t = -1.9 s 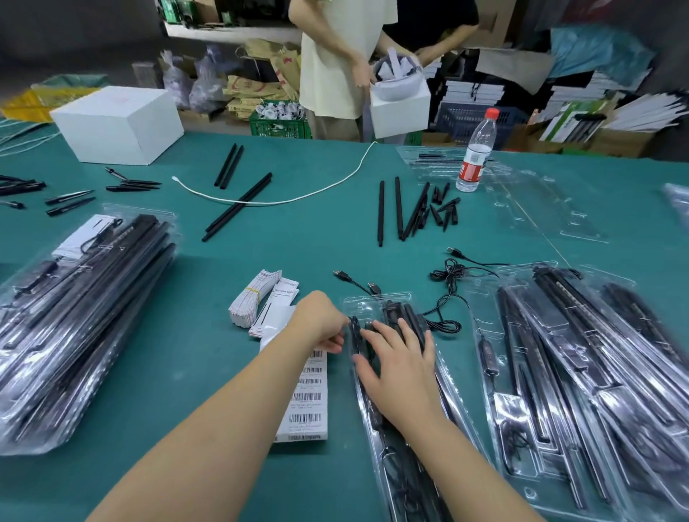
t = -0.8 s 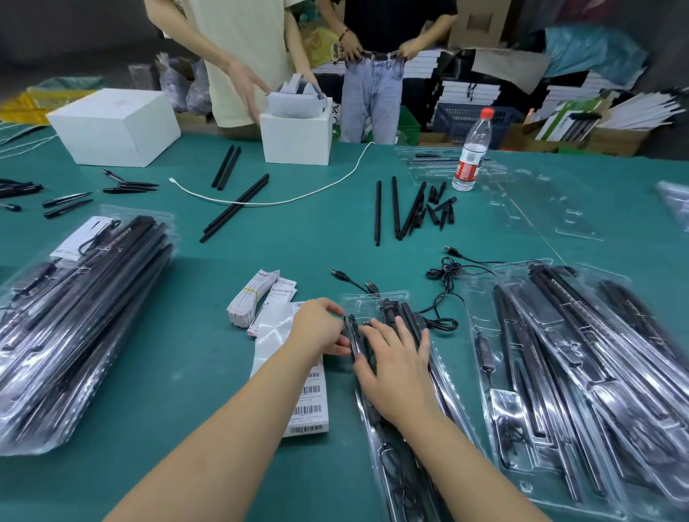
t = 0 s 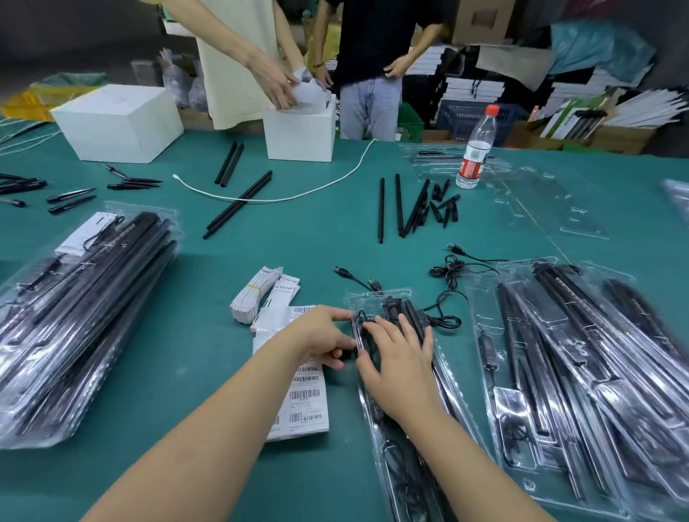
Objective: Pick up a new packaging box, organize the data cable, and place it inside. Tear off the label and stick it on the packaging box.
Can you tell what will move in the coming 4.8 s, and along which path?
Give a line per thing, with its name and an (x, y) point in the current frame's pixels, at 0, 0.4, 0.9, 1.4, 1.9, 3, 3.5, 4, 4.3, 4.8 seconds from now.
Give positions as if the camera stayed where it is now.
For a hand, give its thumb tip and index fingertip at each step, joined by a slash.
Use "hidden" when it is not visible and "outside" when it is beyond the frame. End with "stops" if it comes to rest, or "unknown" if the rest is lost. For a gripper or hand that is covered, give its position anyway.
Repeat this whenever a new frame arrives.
small white product card: hidden hidden hidden (281, 290) (271, 284) (295, 211) (317, 311) (339, 332) (340, 330) (353, 333)
left hand: (352, 346)/(359, 316) (356, 343)/(349, 318) (343, 342)/(348, 341) (284, 294)/(294, 296) (288, 312)/(287, 315) (286, 217)/(275, 224) (310, 297)/(309, 298) (328, 329)/(334, 325) (324, 329)/(330, 324) (342, 329)/(353, 327)
right hand: (362, 347)/(366, 320) (362, 346)/(366, 320) (360, 350)/(364, 321) (349, 357)/(360, 325) (348, 356)/(360, 326) (354, 353)/(360, 325) (360, 351)/(362, 324) stops

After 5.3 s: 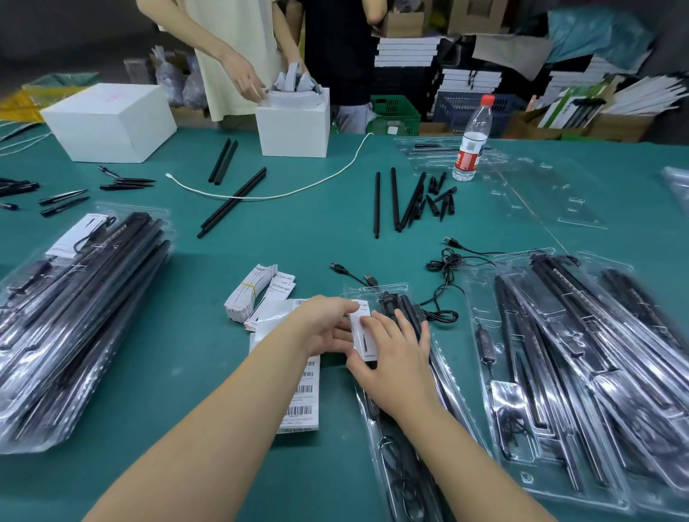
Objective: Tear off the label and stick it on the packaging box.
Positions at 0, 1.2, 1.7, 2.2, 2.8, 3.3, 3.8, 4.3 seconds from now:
clear blister pack with black rods: (413, 418) (413, 418) (413, 418) (409, 410) (409, 403) (397, 397) (395, 373) (395, 373)
small white product card: (363, 329) (362, 330) (361, 332) (360, 327) (360, 323) (350, 337) (356, 328) (353, 328)
left hand: (357, 309)/(358, 319) (355, 325)/(349, 324) (350, 309)/(333, 305) (341, 310)/(337, 305) (359, 290)/(353, 295) (340, 295)/(336, 304) (344, 279)/(329, 294) (339, 283)/(338, 283)
right hand: (351, 346)/(361, 317) (359, 362)/(360, 322) (348, 353)/(359, 326) (343, 356)/(354, 327) (351, 372)/(355, 335) (353, 286)/(346, 263) (341, 284)/(338, 278) (340, 280)/(342, 283)

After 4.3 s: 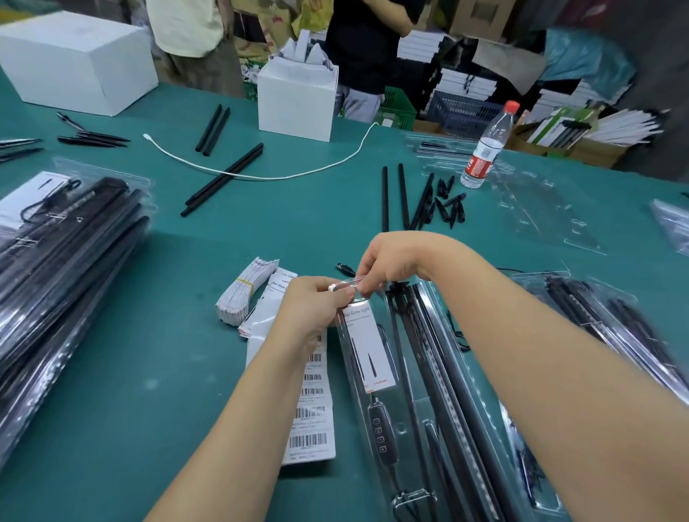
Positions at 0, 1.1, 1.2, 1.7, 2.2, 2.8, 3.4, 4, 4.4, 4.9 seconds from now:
clear blister pack with black rods: (422, 407) (423, 407) (423, 406) (423, 404) (421, 400) (418, 385) (394, 327) (393, 350) stops
small white product card: (368, 346) (369, 349) (369, 349) (368, 346) (367, 342) (386, 290) (406, 239) (401, 277) (406, 281) (404, 282)
barcode label sheet: (308, 390) (308, 390) (308, 390) (308, 390) (308, 390) (308, 390) (308, 390) (308, 390) (282, 384) (305, 364)
left hand: (354, 291)/(354, 291) (355, 292)/(351, 298) (355, 291)/(351, 296) (352, 289)/(348, 293) (349, 285)/(345, 292) (319, 240)/(349, 265) (366, 283)/(363, 285) (311, 267)/(309, 254) (267, 363)/(252, 319) (266, 345)/(263, 315)
right hand: (358, 290)/(360, 293) (362, 299)/(363, 295) (360, 298)/(363, 293) (360, 298)/(361, 292) (355, 294)/(352, 288) (321, 320)/(353, 294) (408, 259)/(408, 263) (409, 319)/(429, 318) (389, 338)/(389, 323) (343, 339)/(351, 332)

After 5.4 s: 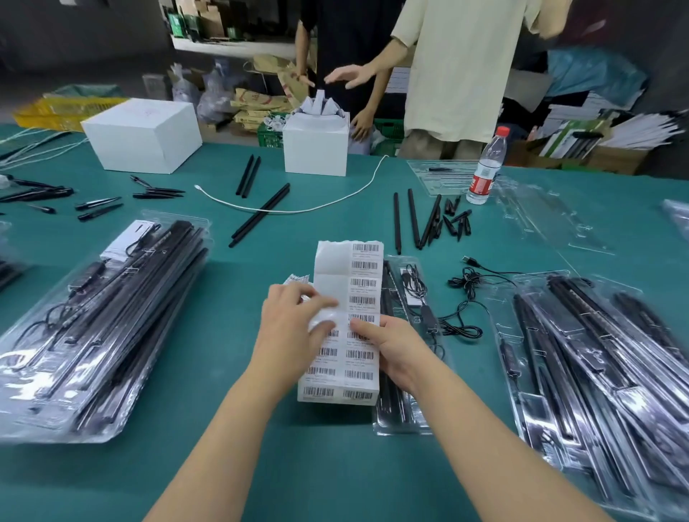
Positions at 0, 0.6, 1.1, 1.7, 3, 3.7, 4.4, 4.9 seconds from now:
barcode label sheet: (344, 323) (346, 342) (345, 346) (341, 343) (328, 348) stops
small barcode sticker: hidden hidden hidden (324, 343) (430, 335) (449, 367) (443, 380) (443, 377)
left hand: (330, 320)/(334, 297) (344, 333)/(347, 325) (345, 334)/(344, 329) (331, 336)/(339, 324) (430, 337)/(427, 309) (452, 349)/(451, 353) (449, 372)/(441, 368) (445, 368)/(438, 366)
right hand: (349, 324)/(345, 323) (356, 321)/(348, 323) (347, 324)/(342, 321) (344, 328)/(341, 323) (436, 355)/(433, 363) (452, 376)/(454, 386) (447, 404)/(448, 367) (448, 386)/(447, 369)

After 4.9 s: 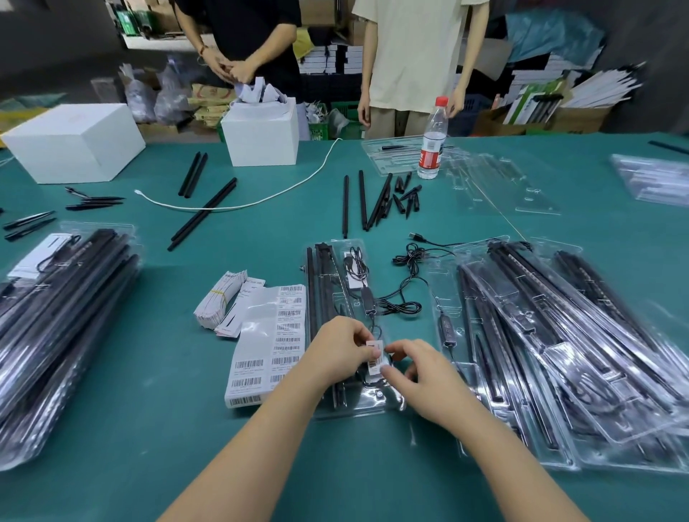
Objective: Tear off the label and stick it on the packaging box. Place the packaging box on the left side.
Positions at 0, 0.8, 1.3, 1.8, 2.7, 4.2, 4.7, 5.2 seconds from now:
clear blister pack with black rods: (349, 324) (349, 324) (349, 324) (349, 325) (304, 310) (166, 336) (154, 344) (151, 345)
small white product card: (355, 269) (355, 269) (355, 269) (355, 269) (285, 254) (159, 279) (154, 285) (141, 289)
left hand: (379, 348)/(373, 346) (384, 361)/(369, 324) (376, 348)/(366, 324) (386, 357)/(364, 318) (282, 350)/(291, 321) (134, 355)/(111, 335) (184, 347)/(175, 320) (168, 350)/(161, 327)
right hand: (380, 365)/(382, 349) (379, 365)/(385, 347) (382, 365)/(386, 349) (390, 337)/(392, 348) (334, 298)/(333, 316) (360, 359)/(363, 352) stops

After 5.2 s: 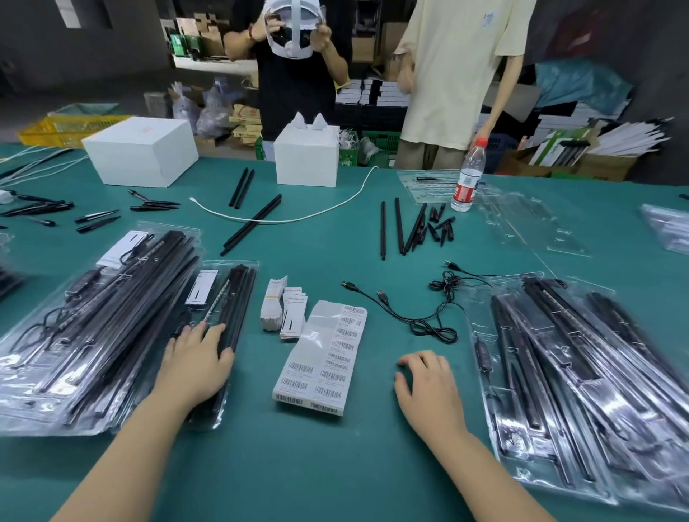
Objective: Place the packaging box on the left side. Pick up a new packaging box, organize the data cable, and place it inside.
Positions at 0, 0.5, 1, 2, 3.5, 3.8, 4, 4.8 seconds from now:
clear blister pack with black rods: (598, 368) (617, 369) (595, 364) (498, 293) (393, 395) stops
black bundled data cable: (446, 284) (446, 284) (446, 283) (425, 226) (332, 298) (336, 310) (338, 312) (335, 319)
left hand: (223, 346)/(217, 325) (395, 340)/(399, 325) (389, 348)/(394, 353) (424, 291)/(409, 279) (314, 302)/(323, 295) (322, 321)/(333, 316) (319, 311)/(323, 311) (329, 312)/(333, 310)
right hand: (398, 371)/(398, 364) (512, 340)/(542, 309) (522, 353)/(529, 315) (497, 312)/(496, 280) (356, 286)/(342, 308) (335, 307)/(331, 312) (341, 316)/(332, 320) (332, 328)/(326, 334)

